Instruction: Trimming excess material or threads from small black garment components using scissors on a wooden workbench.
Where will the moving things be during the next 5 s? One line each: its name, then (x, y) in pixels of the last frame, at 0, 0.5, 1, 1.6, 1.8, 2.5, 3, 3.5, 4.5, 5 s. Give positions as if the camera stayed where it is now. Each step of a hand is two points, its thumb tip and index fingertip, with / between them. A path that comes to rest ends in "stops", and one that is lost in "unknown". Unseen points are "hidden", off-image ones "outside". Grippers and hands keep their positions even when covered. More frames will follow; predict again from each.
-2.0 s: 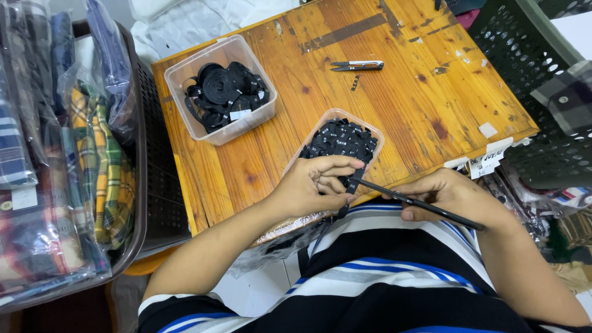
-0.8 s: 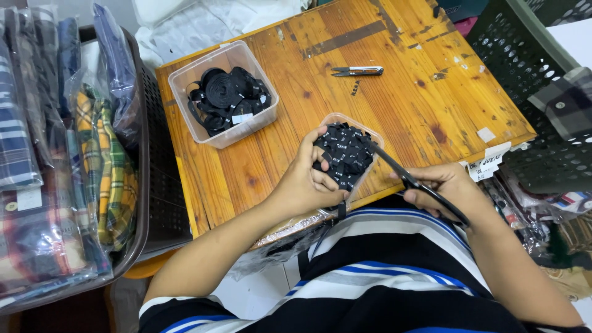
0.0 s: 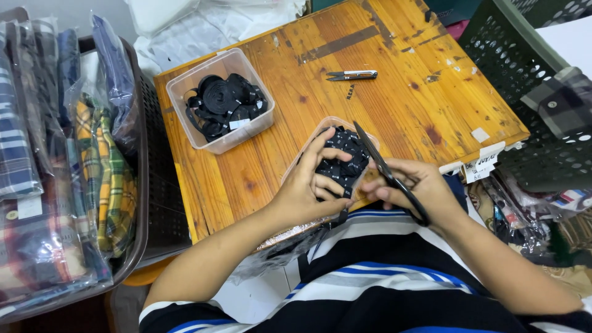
large black scissors: (388, 174) (380, 164) (396, 149) (427, 206) (420, 208) (410, 206) (407, 205) (417, 193) (375, 176) (392, 151)
black label ribbon strip: (345, 210) (352, 193) (356, 192) (351, 190) (353, 193) (352, 198) (351, 198) (340, 205) (349, 202) (355, 193)
left hand: (348, 206)/(332, 128) (350, 207)/(345, 143) (351, 211)/(360, 183) (350, 204)/(361, 179) (352, 208)/(365, 184) (353, 212)/(365, 187) (351, 211)/(365, 185) (343, 197)/(325, 133) (350, 208)/(340, 138) (351, 209)/(359, 178)
right hand: (373, 194)/(368, 163) (354, 186)/(356, 151) (378, 178)/(378, 141) (418, 230)/(401, 203) (405, 227)/(390, 206) (403, 228)/(388, 208) (404, 227)/(388, 207) (408, 212)/(395, 195) (353, 199)/(351, 164) (367, 172)/(372, 144)

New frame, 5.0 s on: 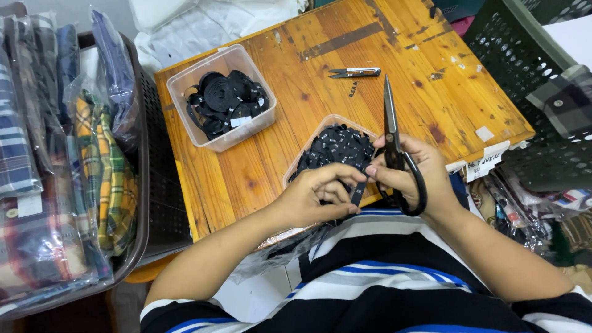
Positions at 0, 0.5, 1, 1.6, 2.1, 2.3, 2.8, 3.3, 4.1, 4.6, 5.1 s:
large black scissors: (396, 150) (441, 199) (428, 210) (414, 205) (418, 194) (415, 182) (378, 164) (394, 142) (435, 206) (425, 205) (416, 202)
black label ribbon strip: (358, 192) (357, 192) (360, 195) (358, 195) (340, 205) (341, 207) (351, 194) (357, 187) (355, 186) (357, 190) (357, 193)
left hand: (354, 209)/(361, 178) (354, 211)/(366, 178) (358, 214)/(372, 180) (357, 212)/(369, 180) (343, 195)/(332, 151) (342, 198)/(332, 141) (353, 201)/(343, 141) (353, 204)/(358, 176) (352, 205)/(360, 171) (354, 208)/(366, 176) (356, 210)/(367, 177)
right hand: (370, 172)/(375, 143) (433, 224)/(409, 188) (418, 229)/(398, 203) (405, 224)/(389, 203) (412, 216)/(396, 196) (399, 199)/(389, 172) (355, 188)/(355, 155) (367, 168)/(376, 138) (424, 230)/(405, 202) (406, 225)/(390, 200) (404, 222)/(391, 200)

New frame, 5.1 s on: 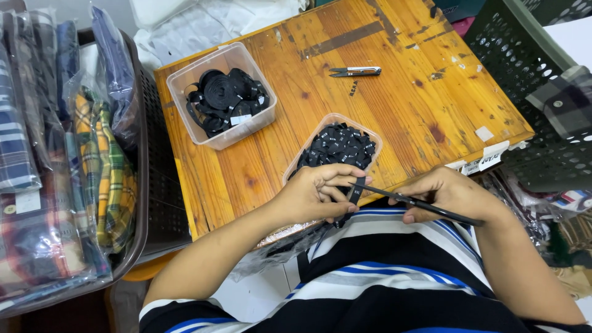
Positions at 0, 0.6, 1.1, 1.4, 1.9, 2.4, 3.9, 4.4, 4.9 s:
large black scissors: (414, 202) (420, 187) (418, 185) (415, 185) (413, 179) (380, 162) (425, 204) (425, 201) (418, 200)
black label ribbon strip: (356, 192) (345, 211) (341, 204) (341, 204) (340, 204) (352, 192) (355, 186) stops
left hand: (354, 209)/(366, 177) (351, 204)/(344, 140) (346, 195)/(325, 123) (344, 194)/(333, 137) (346, 192)/(340, 142) (351, 202)/(351, 149) (353, 206)/(363, 171) stops
right hand: (403, 222)/(389, 200) (409, 206)/(398, 185) (405, 202)/(395, 181) (402, 202)/(392, 181) (398, 196)/(391, 175) (354, 188)/(357, 155) (408, 223)/(392, 202) (408, 219)/(392, 201) (400, 218)/(386, 200)

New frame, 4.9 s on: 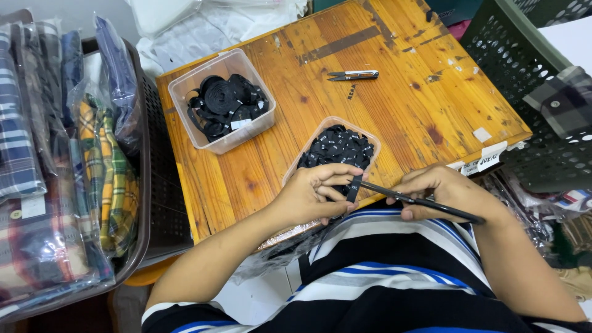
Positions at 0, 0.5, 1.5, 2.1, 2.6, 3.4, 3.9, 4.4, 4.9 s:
large black scissors: (416, 201) (412, 199) (397, 171) (387, 158) (435, 196) (411, 206) (402, 203) (410, 187) (387, 161)
black label ribbon strip: (353, 190) (353, 192) (346, 205) (356, 191) (352, 189) (354, 191) (352, 195) (337, 207) (356, 195)
left hand: (354, 208)/(362, 175) (354, 208)/(362, 175) (351, 206)/(345, 155) (353, 212)/(357, 171) (351, 206)/(360, 181) (354, 208)/(364, 181) (354, 209)/(363, 179) (343, 198)/(329, 142) (355, 208)/(356, 163)
right hand: (398, 218)/(385, 201) (399, 217)/(388, 203) (374, 195)/(372, 161) (363, 177)/(363, 150) (427, 218)/(405, 200) (398, 225)/(381, 202) (397, 227)/(384, 205) (398, 209)/(385, 179) (359, 193)/(363, 155)

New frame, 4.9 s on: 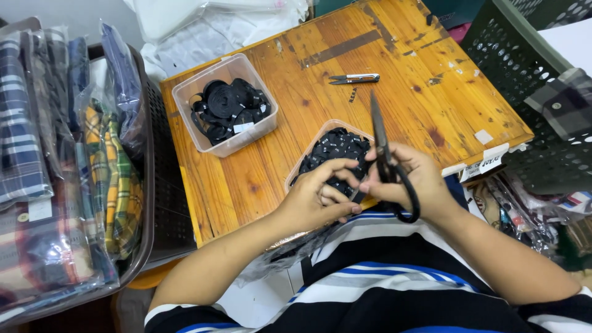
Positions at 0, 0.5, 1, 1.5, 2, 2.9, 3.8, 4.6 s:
large black scissors: (388, 162) (397, 154) (392, 160) (443, 221) (426, 212) (416, 209) (421, 192) (395, 161)
black label ribbon strip: (358, 196) (363, 193) (366, 201) (363, 194) (360, 195) (361, 200) (343, 202) (359, 191)
left hand: (357, 209)/(357, 165) (367, 212)/(370, 179) (375, 213)/(382, 193) (362, 212)/(366, 176) (361, 214)/(366, 177) (360, 219)/(367, 186) (345, 193)/(326, 138) (358, 211)/(358, 166)
right hand: (361, 194)/(364, 156) (369, 182)/(373, 148) (369, 185)/(369, 153) (435, 249)/(415, 215) (411, 232)/(395, 211) (408, 234)/(386, 212) (410, 209)/(398, 190) (367, 186)/(371, 155)

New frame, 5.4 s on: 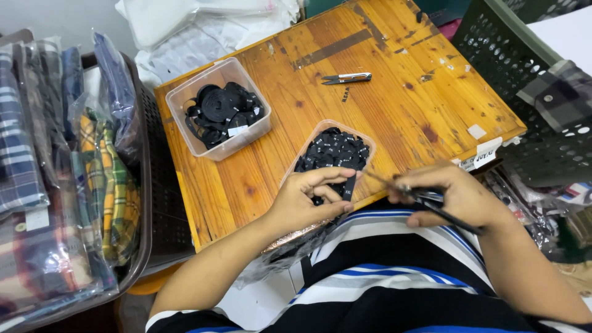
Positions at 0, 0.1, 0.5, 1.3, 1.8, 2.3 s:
large black scissors: (421, 201) (421, 202) (412, 208) (403, 196) (405, 188) (381, 173)
black label ribbon strip: (349, 189) (348, 188) (351, 190) (346, 206) (339, 209) (350, 202)
left hand: (349, 207)/(353, 173) (350, 206)/(352, 171) (352, 208)/(356, 174) (352, 208)/(349, 155) (342, 207)/(321, 143) (351, 206)/(335, 145)
right hand: (407, 228)/(386, 192) (407, 229)/(392, 199) (396, 225)/(380, 204) (395, 214)/(381, 190) (391, 204)/(379, 180) (362, 200)/(360, 176)

